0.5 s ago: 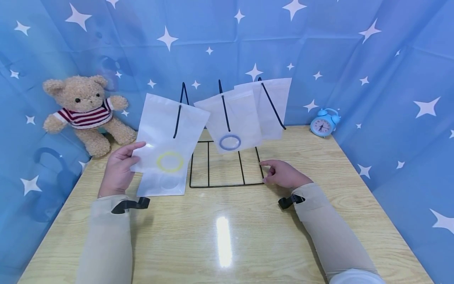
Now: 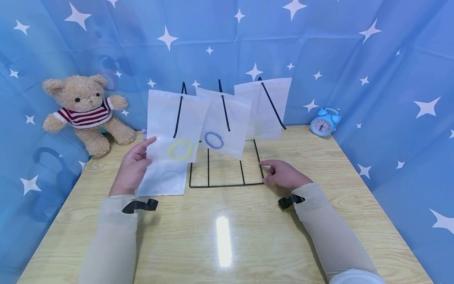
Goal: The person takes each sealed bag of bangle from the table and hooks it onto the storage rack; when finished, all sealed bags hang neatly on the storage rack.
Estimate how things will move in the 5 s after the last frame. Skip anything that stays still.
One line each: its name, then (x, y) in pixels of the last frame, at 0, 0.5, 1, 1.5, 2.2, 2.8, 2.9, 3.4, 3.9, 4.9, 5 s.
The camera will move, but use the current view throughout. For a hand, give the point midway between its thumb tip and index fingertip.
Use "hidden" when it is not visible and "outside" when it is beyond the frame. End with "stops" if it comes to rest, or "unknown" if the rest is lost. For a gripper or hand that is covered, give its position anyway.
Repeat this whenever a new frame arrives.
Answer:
sealed bag with pale bangle: (165, 174) (165, 174) (165, 174) (165, 174) (165, 174) (165, 174) (165, 174) (166, 168) (165, 167) (163, 158) (164, 156)
left hand: (158, 149) (159, 149) (155, 157) (157, 167) (161, 173) (161, 174) (162, 174) (162, 173) (160, 172) (150, 163) (149, 162)

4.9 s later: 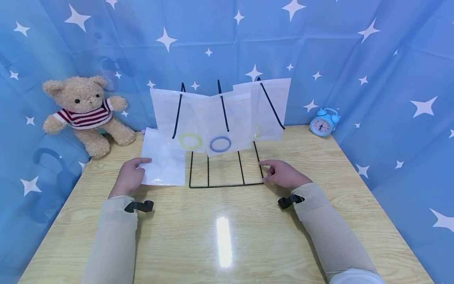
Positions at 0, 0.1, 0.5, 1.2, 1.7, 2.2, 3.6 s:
sealed bag with pale bangle: (163, 159) (163, 157) (154, 146) (125, 134) (107, 133) (129, 143) (169, 154)
left hand: (150, 164) (149, 162) (139, 157) (111, 153) (99, 157) (120, 155) (149, 157)

